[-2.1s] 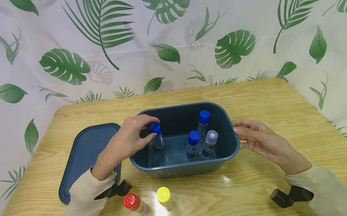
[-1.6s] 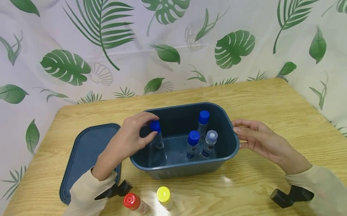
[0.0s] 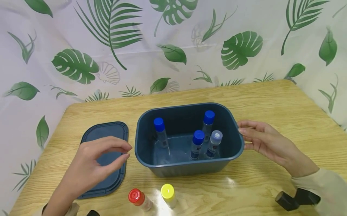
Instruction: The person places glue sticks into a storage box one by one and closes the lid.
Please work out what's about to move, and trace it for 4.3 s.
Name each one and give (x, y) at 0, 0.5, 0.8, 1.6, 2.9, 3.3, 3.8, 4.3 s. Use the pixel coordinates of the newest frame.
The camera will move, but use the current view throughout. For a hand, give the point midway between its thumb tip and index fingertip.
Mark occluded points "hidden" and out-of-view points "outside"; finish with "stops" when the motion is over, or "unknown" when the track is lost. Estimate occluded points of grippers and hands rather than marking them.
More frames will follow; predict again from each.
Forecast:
left hand: (139, 151) (140, 164) (146, 178) (152, 196) (149, 193) (149, 193) (146, 192) (144, 188)

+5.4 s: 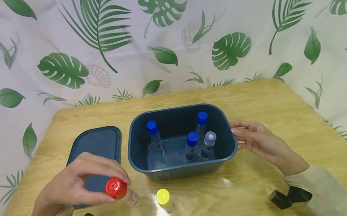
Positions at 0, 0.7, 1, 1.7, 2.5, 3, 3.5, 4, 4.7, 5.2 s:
clear glue stick with red cap: (123, 192) (123, 190) (125, 189) (124, 184) (128, 175) (128, 156) (132, 145) (142, 139) (150, 142) (155, 143)
left hand: (130, 184) (133, 181) (132, 180) (129, 175) (133, 166) (131, 144) (137, 131) (147, 130) (158, 135) (161, 138)

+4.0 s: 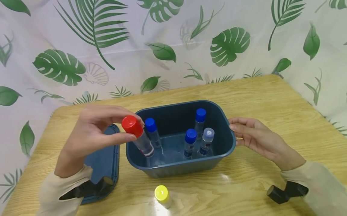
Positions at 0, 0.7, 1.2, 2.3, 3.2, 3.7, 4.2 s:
clear glue stick with red cap: (139, 137) (148, 139) (152, 140) (155, 148) (155, 156) (156, 156) (154, 153)
left hand: (144, 128) (155, 132) (159, 135) (163, 142) (164, 149) (164, 149) (165, 146)

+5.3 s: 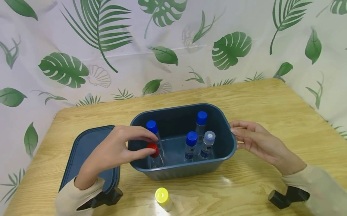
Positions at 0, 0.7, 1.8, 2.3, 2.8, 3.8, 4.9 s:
clear glue stick with yellow cap: (164, 199) (164, 199) (163, 199) (163, 199) (164, 199) (162, 204) (157, 168)
left hand: (162, 144) (155, 174) (173, 193) (173, 193) (173, 193) (168, 192) (163, 153)

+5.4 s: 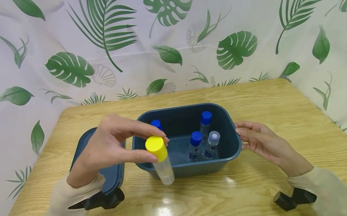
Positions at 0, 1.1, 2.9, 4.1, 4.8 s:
clear glue stick with yellow cap: (161, 160) (163, 137) (178, 142) stops
left hand: (167, 145) (166, 122) (185, 133) (147, 118) (101, 146)

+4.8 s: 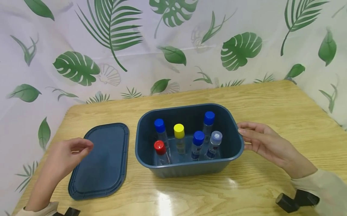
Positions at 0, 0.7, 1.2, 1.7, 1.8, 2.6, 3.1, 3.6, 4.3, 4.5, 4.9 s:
dark blue storage box lid: (101, 160) (101, 160) (101, 160) (101, 160) (101, 160) (103, 157) (102, 156) (101, 153) (101, 145) (103, 145) (104, 144)
left hand: (105, 144) (90, 163) (85, 179) (86, 184) (86, 184) (90, 178) (87, 176) (84, 173) (85, 166) (87, 166) (88, 165)

